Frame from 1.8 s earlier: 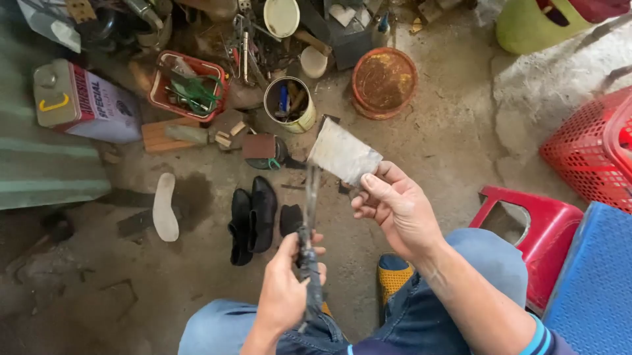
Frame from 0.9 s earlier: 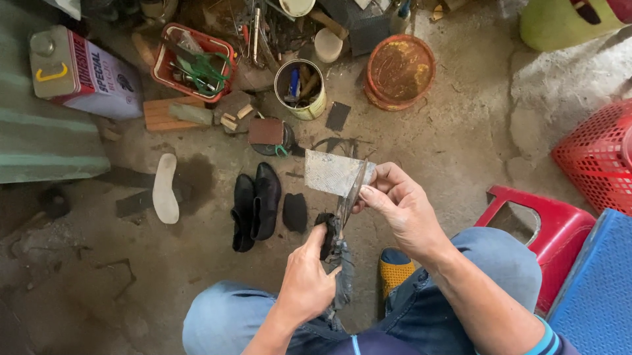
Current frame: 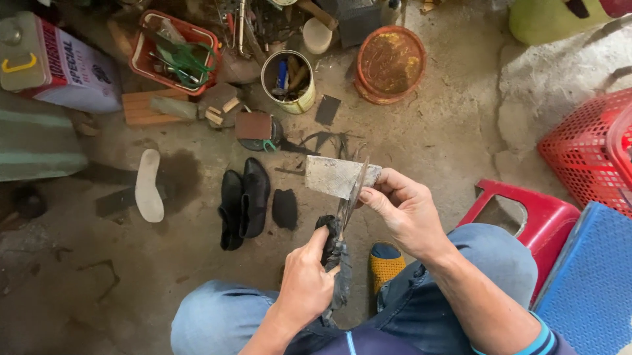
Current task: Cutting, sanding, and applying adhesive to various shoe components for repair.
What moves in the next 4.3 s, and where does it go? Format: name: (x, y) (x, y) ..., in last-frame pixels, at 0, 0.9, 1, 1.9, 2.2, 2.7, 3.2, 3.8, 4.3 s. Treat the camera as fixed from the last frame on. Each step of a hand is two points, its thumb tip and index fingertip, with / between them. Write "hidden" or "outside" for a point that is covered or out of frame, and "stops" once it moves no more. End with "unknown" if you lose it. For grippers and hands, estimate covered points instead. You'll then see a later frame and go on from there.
large shears with black wrapped handles: (341, 229) (347, 234) (348, 235) (354, 241) (355, 244) (358, 246) (365, 245) (365, 248) (363, 251)
small pale rubber piece: (340, 177) (342, 190) (343, 191) (341, 212) (342, 213) (344, 219) (350, 223) stops
left hand: (340, 265)/(331, 243) (336, 266)/(342, 250) (349, 266)/(343, 251) (362, 268)/(360, 261) (363, 271)/(359, 266) (359, 275)/(350, 273) (371, 277)/(369, 259) (372, 274)/(372, 263) (373, 276)/(376, 284)
right hand: (361, 193)/(354, 184) (364, 199)/(360, 199) (367, 196)/(361, 191) (363, 215)/(358, 215) (362, 215)/(359, 216) (369, 216)/(361, 210) (374, 220)/(371, 222) (373, 223)/(369, 220) (371, 224)/(369, 218)

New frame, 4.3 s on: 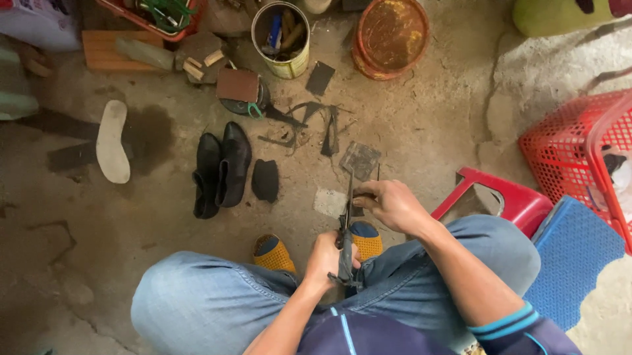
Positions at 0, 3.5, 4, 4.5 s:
large shears with black wrapped handles: (346, 229) (279, 247) (300, 210) (294, 189)
square grey rubber sheet: (359, 160) (359, 160) (361, 164) (387, 135)
left hand: (353, 254)/(356, 261) (280, 265)/(267, 251) (304, 224)/(291, 222) (323, 191)/(311, 183)
right hand: (356, 202)/(354, 196) (372, 118)/(370, 116) (369, 185)/(379, 152) (402, 137)/(401, 126)

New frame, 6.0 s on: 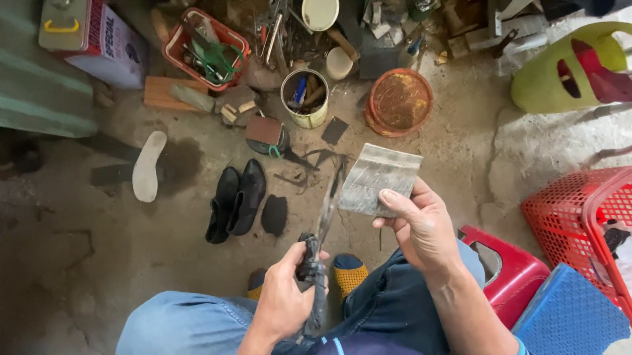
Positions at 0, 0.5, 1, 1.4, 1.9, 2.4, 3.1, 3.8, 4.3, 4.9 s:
large shears with black wrapped handles: (316, 247) (328, 242) (335, 240) (337, 239) (340, 242) (337, 245) (337, 243) (337, 246) stops
square grey rubber sheet: (380, 180) (367, 177) (368, 176) (369, 173) (370, 174) (362, 184) (361, 186) (359, 193) (352, 200) (357, 209)
left hand: (323, 279)/(321, 256) (330, 271)/(328, 253) (339, 268)/(331, 246) (344, 269)/(332, 241) (341, 268)/(332, 253) (342, 271)/(335, 252) (339, 269)/(333, 262) (346, 266)/(335, 268) (352, 273)/(346, 262) (354, 269)/(362, 261)
right hand: (385, 196)/(380, 176) (361, 204)/(372, 171) (363, 199)/(375, 171) (364, 197)/(375, 170) (364, 197)/(377, 168) (360, 201)/(369, 171) (356, 200)/(366, 175) (359, 196)/(364, 179) (353, 202)/(356, 188) (359, 213)/(368, 212)

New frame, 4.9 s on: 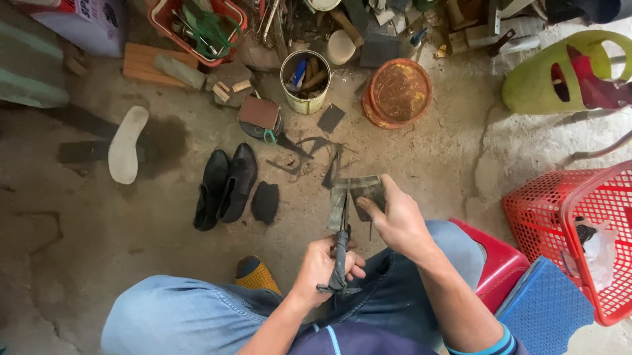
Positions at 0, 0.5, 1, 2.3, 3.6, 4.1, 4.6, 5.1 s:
large shears with black wrapped handles: (343, 235) (335, 233) (315, 236) (285, 249) stops
square grey rubber sheet: (363, 197) (359, 204) (405, 154) hidden hidden hidden hidden hidden
narrow grey rubber strip: (337, 207) (326, 214) hidden (299, 171) (340, 129) (287, 166) (300, 176) (280, 176)
black heeled ankle boot: (238, 183) (238, 183) (238, 183) (238, 183) (239, 175) (146, 173) (214, 187) (202, 207)
left hand: (354, 257)/(361, 249) (351, 256)/(357, 251) (314, 257)/(314, 251) (272, 220)/(267, 230) (213, 210)/(214, 233) (152, 263)/(158, 234) (217, 257)/(165, 232) (213, 258)/(142, 208)
right hand: (361, 201)/(371, 201) (356, 210)/(368, 206) (396, 149)/(403, 152) (299, 177)/(301, 167) (334, 151)/(322, 140) (293, 194)/(284, 180) (313, 206)/(290, 182) (294, 212)/(292, 195)

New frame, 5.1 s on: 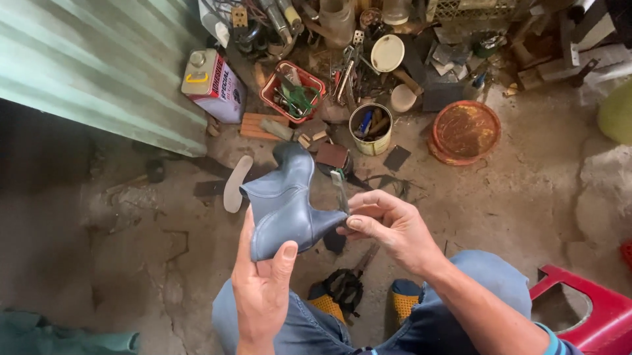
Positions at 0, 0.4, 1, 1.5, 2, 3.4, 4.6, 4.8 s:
narrow grey rubber strip: (341, 193) (334, 193) (342, 194) (341, 194) (363, 200) (361, 244) (410, 151) (412, 151)
black heeled ankle boot: (284, 209) (287, 206) (301, 240) (305, 241) (298, 240) (304, 260) (322, 203) (328, 220)
left hand: (289, 245)/(248, 210) (315, 243)/(249, 198) (306, 238)/(279, 226) (296, 234)/(280, 218) (288, 239)/(267, 223) (301, 243)/(283, 226) (340, 196)/(319, 186) (340, 214)/(319, 208)
right hand: (351, 222)/(350, 210) (355, 214)/(338, 201) (352, 228)/(348, 203) (355, 229)/(350, 205) (367, 212)/(361, 176) (364, 244)/(356, 239) (403, 174)/(398, 154) (403, 168)/(399, 157)

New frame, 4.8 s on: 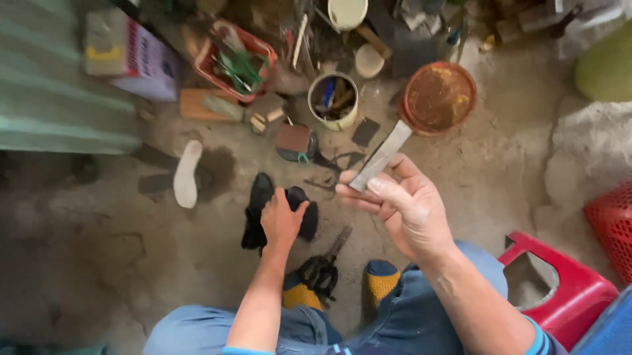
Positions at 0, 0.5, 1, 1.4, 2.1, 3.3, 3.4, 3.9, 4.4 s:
narrow grey rubber strip: (381, 156) (411, 152) (401, 145) (382, 148) (418, 191) (377, 201) (378, 198) (375, 199) (365, 209)
black heeled ankle boot: (295, 207) (289, 228) stops
reddish-brown sandpaper piece: (292, 137) (292, 137) (292, 137) (292, 137) (373, 178) (317, 202) (324, 215) (325, 216) (291, 198)
left hand: (307, 203)/(283, 199) (331, 197)/(324, 197) (289, 141)/(266, 140) (294, 142)/(273, 143) (386, 156)/(377, 158) (321, 180)/(323, 182) (331, 191)/(330, 191) (335, 191)/(335, 192) (291, 174)/(292, 178)
right hand: (371, 180)/(366, 162) (396, 154)/(411, 149) (392, 145)/(402, 144) (374, 143)/(377, 142) (417, 177)/(392, 157) (365, 197)/(347, 186) (371, 196)/(354, 187) (365, 195)/(351, 186) (362, 203)/(346, 196)

